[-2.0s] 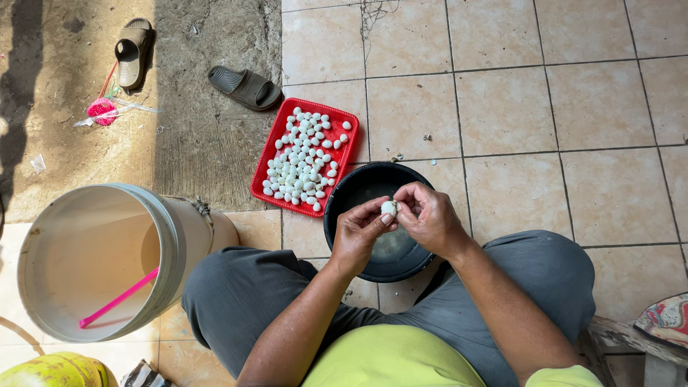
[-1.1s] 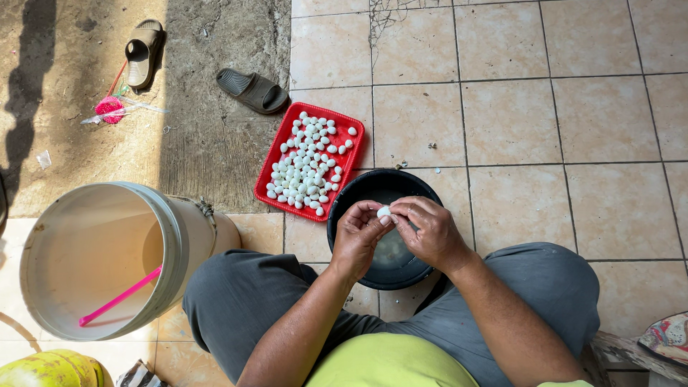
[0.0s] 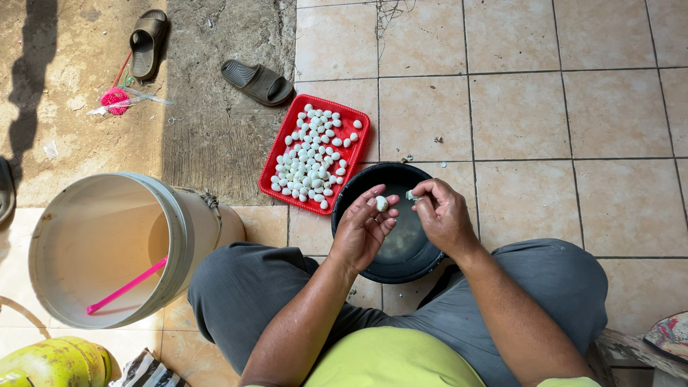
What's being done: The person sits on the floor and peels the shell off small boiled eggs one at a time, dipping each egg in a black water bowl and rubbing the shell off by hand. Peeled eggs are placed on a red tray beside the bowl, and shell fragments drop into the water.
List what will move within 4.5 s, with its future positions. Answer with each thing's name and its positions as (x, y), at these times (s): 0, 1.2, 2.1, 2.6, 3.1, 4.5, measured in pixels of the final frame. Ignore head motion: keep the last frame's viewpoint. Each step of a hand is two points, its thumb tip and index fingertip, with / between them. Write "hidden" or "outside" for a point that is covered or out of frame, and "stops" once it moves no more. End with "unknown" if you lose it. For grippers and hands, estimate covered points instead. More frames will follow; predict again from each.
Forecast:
small boiled quail egg: (381, 203) (332, 177) hidden hidden hidden hidden
left hand: (373, 199)/(383, 187) (331, 175)/(330, 170) (388, 225)/(386, 220) (385, 253)/(386, 246) (381, 246)/(380, 231) (344, 205)/(336, 207)
right hand: (419, 196)/(415, 193) (397, 222)/(398, 223) (400, 232)/(398, 228) (398, 221)/(402, 219) (388, 250)/(382, 245) (364, 224)/(365, 215)

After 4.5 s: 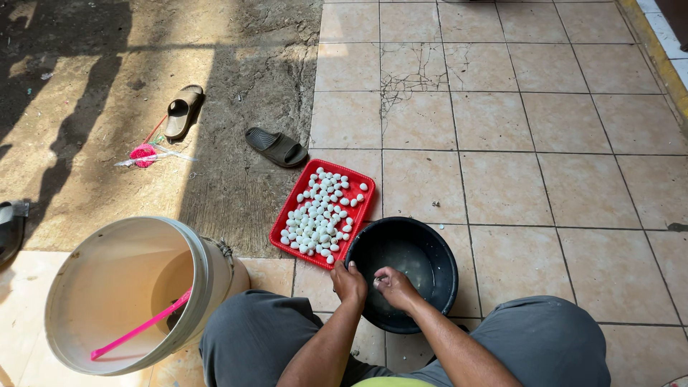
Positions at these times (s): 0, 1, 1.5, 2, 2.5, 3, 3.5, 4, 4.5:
small boiled quail egg: hidden hidden hidden (409, 245) (402, 254) (402, 251) (407, 257) stops
left hand: (352, 259)/(344, 260) (361, 253)/(343, 254) (362, 248)/(340, 248) (402, 251)/(402, 238) (400, 264)/(399, 249) (402, 257)/(400, 244) (407, 265)/(405, 252) stops
right hand: (371, 278)/(371, 270) (364, 299)/(367, 302) (362, 297)/(363, 295) (416, 244)/(410, 237) (410, 262)/(410, 252) (412, 256)/(409, 248) (415, 257)/(417, 250) stops

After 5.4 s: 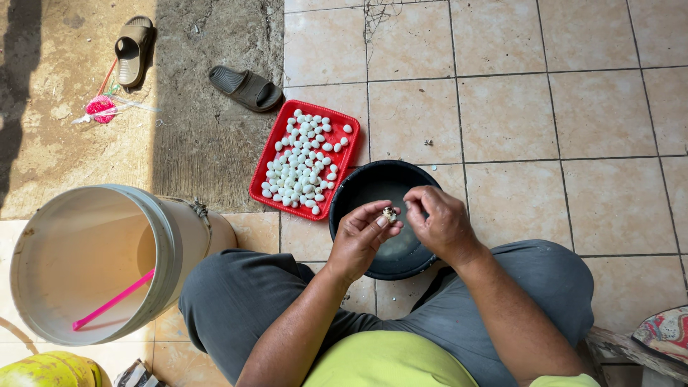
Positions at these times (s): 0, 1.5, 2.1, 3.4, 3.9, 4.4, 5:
right hand: (412, 206)/(409, 198) (398, 221)/(393, 210) (401, 217)/(400, 214) (398, 214)/(398, 207) (408, 202)/(405, 197) (395, 213)/(391, 207) (396, 214)/(395, 207)

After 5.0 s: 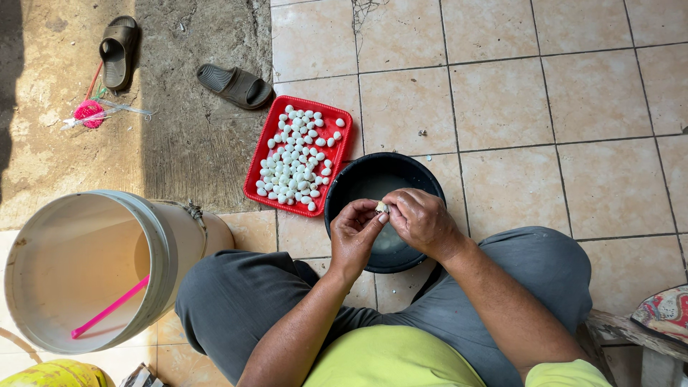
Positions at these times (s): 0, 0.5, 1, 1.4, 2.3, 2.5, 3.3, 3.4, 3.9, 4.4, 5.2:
left hand: (385, 216)/(378, 206) (366, 205)/(374, 198) (376, 211)/(383, 205) (365, 203)/(374, 196) (371, 205)/(378, 200) (372, 207)/(380, 203) (373, 210)/(379, 204) (373, 210)/(380, 204) (372, 208)/(381, 200) (382, 217)/(383, 196) (384, 224)/(383, 206)
right hand: (390, 207)/(389, 201) (410, 195)/(398, 189) (392, 208)/(388, 203) (391, 207)/(389, 202) (391, 216)/(383, 203) (389, 213)/(383, 203) (390, 212)/(384, 204) (390, 212)/(385, 204) (391, 210)/(390, 205) (410, 191)/(400, 187) (391, 212)/(391, 206)

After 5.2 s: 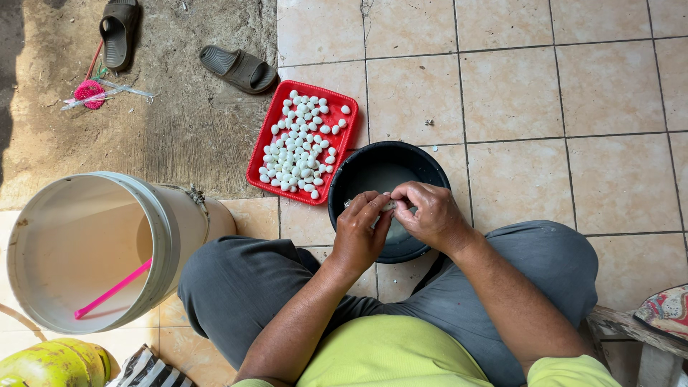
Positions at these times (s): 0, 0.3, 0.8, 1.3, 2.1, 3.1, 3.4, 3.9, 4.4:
left hand: (389, 213)/(389, 195) (387, 208)/(388, 187) (382, 202)/(392, 191) stops
right hand: (397, 202)/(397, 196) (398, 201)/(398, 196) (415, 178)/(411, 174) (390, 202)/(387, 193) (398, 196)/(399, 190) (397, 198)/(397, 193) (404, 191)/(399, 191) (395, 206)/(392, 197) (400, 199)/(399, 195)

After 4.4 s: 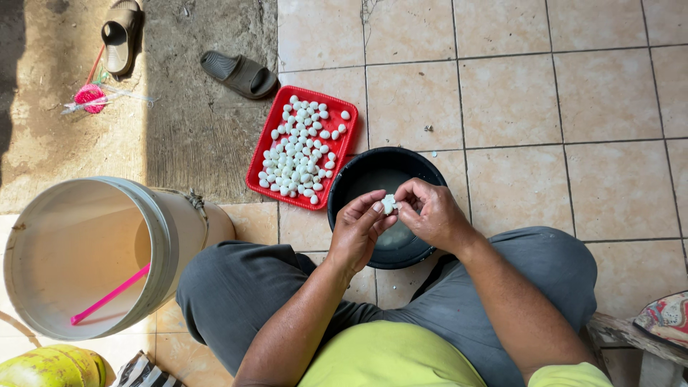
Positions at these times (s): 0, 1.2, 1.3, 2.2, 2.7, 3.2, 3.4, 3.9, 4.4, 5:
small boiled quail egg: (388, 203) (384, 201) (383, 198) (332, 173) hidden hidden hidden hidden hidden hidden
left hand: (380, 204)/(384, 194) (378, 200)/(390, 187) (379, 198)/(388, 186) (334, 176)/(332, 158) (309, 148)/(309, 149) (303, 155)/(306, 145) (310, 160)/(317, 154) (316, 159)/(317, 159) (311, 153)/(310, 151) (383, 212)/(387, 204)
right hand: (399, 205)/(399, 201) (402, 191)/(399, 184) (404, 193)/(400, 188) (396, 215)/(395, 220) (397, 200)/(394, 198) (400, 213)/(394, 212) (404, 213)/(392, 208) (403, 225)/(395, 224) (409, 241)/(406, 242) (405, 210)/(399, 204)

